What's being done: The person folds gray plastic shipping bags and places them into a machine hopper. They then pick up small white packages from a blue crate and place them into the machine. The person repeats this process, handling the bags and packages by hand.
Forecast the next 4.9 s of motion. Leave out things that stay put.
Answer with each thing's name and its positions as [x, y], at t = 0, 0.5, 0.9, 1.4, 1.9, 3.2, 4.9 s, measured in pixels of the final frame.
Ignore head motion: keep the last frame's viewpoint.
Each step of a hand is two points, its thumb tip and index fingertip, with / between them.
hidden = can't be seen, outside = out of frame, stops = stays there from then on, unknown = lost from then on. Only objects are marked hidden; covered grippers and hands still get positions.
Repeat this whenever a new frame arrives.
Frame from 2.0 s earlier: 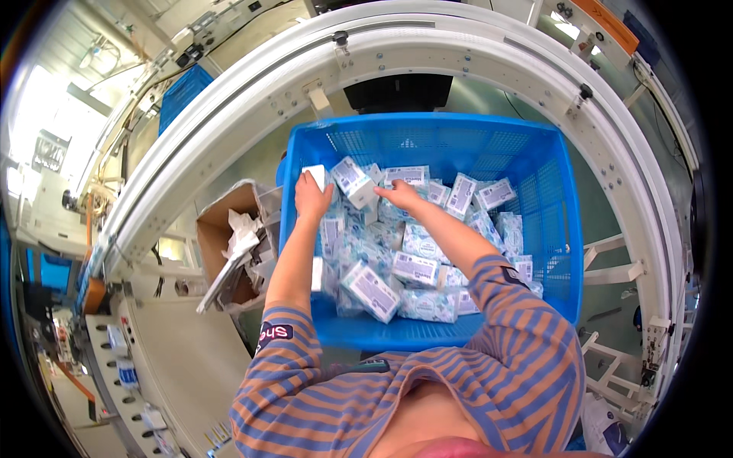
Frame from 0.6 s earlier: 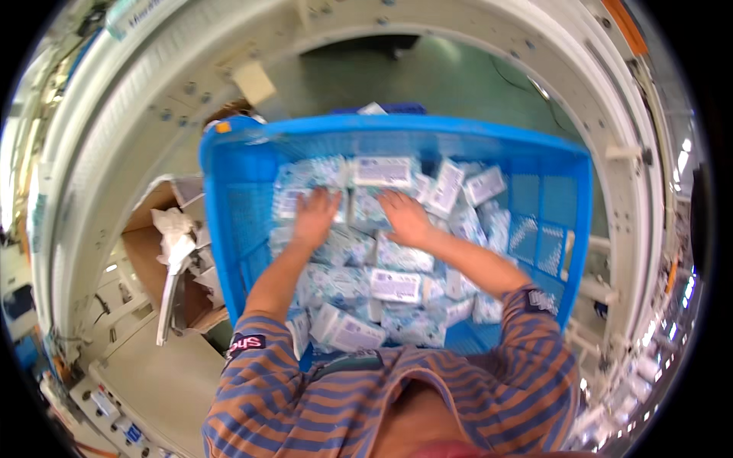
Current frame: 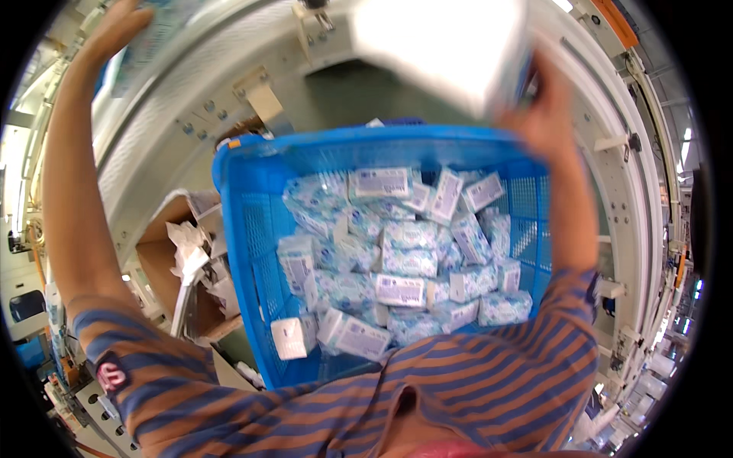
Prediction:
white and blue tissue pack: [317, 189] [322, 185] [342, 186] [178, 8] hidden hidden hidden
white and blue tissue pack: [381, 183] [381, 183] [386, 185] [407, 45] hidden hidden hidden
white and blue tissue pack: [298, 264] [298, 264] [298, 264] [298, 264] [311, 247] hidden hidden
left hand: [160, 14]/outside [340, 205]/[334, 179] [339, 210]/[330, 179] [171, 24]/outside [327, 265]/[313, 228] [339, 214]/[341, 180] [352, 201]/[348, 179]
right hand: [484, 134]/[485, 65] [401, 120]/[380, 108] [390, 195]/[384, 177] [465, 95]/[465, 16] [416, 68]/[412, 49] [421, 97]/[420, 77] [462, 129]/[467, 106]

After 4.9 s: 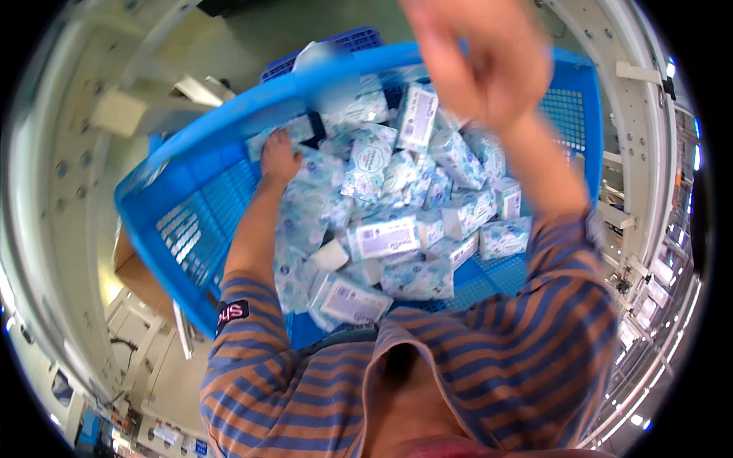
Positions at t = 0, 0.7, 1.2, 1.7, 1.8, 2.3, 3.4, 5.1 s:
white and blue tissue pack: [418, 117] [441, 138] hidden hidden hidden hidden hidden hidden
white and blue tissue pack: [312, 167] [331, 193] hidden hidden hidden hidden hidden hidden
white and blue tissue pack: [369, 163] [369, 163] [369, 163] [369, 163] [371, 133] [383, 152] hidden hidden
white and blue tissue pack: hidden [345, 276] [345, 276] [345, 276] [345, 276] [345, 276] [345, 276] [337, 232]
left hand: [299, 151]/[285, 128] [295, 216]/[295, 178] unknown
right hand: [420, 45]/[422, 4] [456, 165]/[451, 121] unknown

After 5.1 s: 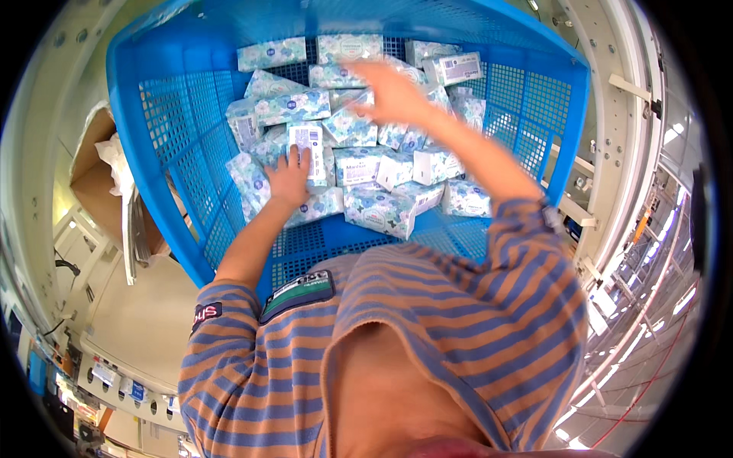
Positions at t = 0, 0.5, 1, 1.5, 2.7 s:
white and blue tissue pack: [306, 153] [326, 148] hidden hidden hidden
white and blue tissue pack: hidden hidden [291, 195] [295, 173] hidden
left hand: [314, 199]/[305, 151] [327, 157]/[312, 141] unknown
right hand: [349, 105]/[341, 65] [360, 114]/[354, 96] unknown

